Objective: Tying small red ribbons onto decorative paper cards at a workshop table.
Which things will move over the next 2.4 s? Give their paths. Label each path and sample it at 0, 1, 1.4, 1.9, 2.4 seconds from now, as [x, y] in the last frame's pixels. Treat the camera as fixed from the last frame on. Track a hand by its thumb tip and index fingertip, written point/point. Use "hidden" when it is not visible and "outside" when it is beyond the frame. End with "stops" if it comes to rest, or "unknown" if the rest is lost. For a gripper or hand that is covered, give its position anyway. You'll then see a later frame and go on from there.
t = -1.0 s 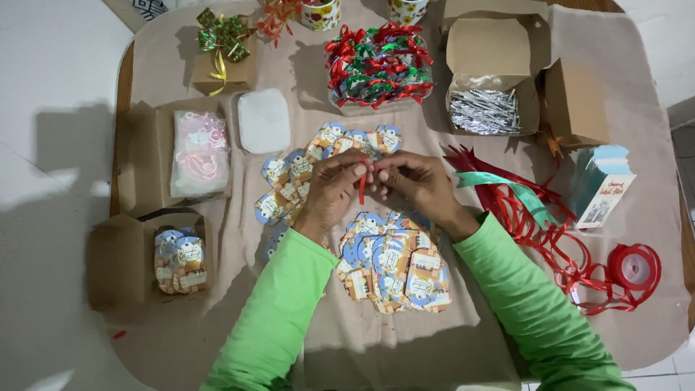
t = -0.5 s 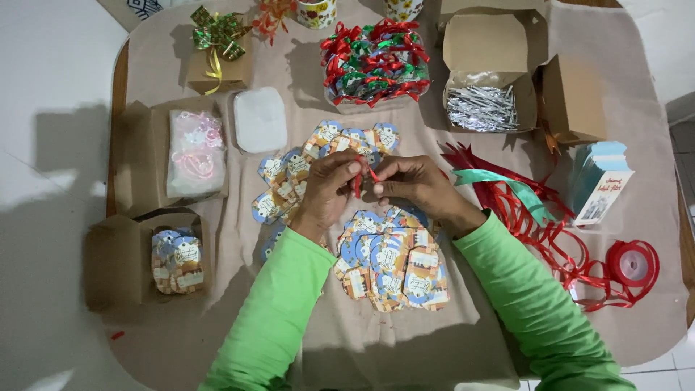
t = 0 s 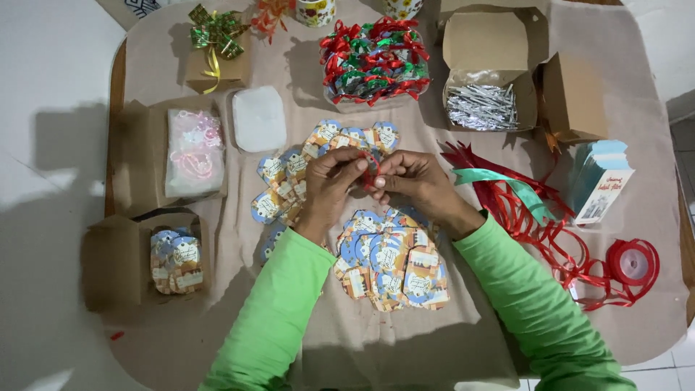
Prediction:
small red ribbon: [368, 175] [378, 153] [381, 153] [375, 153] [371, 163]
left hand: [365, 161]/[364, 155] [379, 170]/[377, 159] [379, 169]/[380, 157] [378, 169]/[376, 162] [372, 171]/[376, 160]
right hand: [374, 183]/[376, 175] [370, 165]/[375, 159] [376, 163]/[381, 156] [382, 164]/[386, 153] [377, 170]/[380, 156]

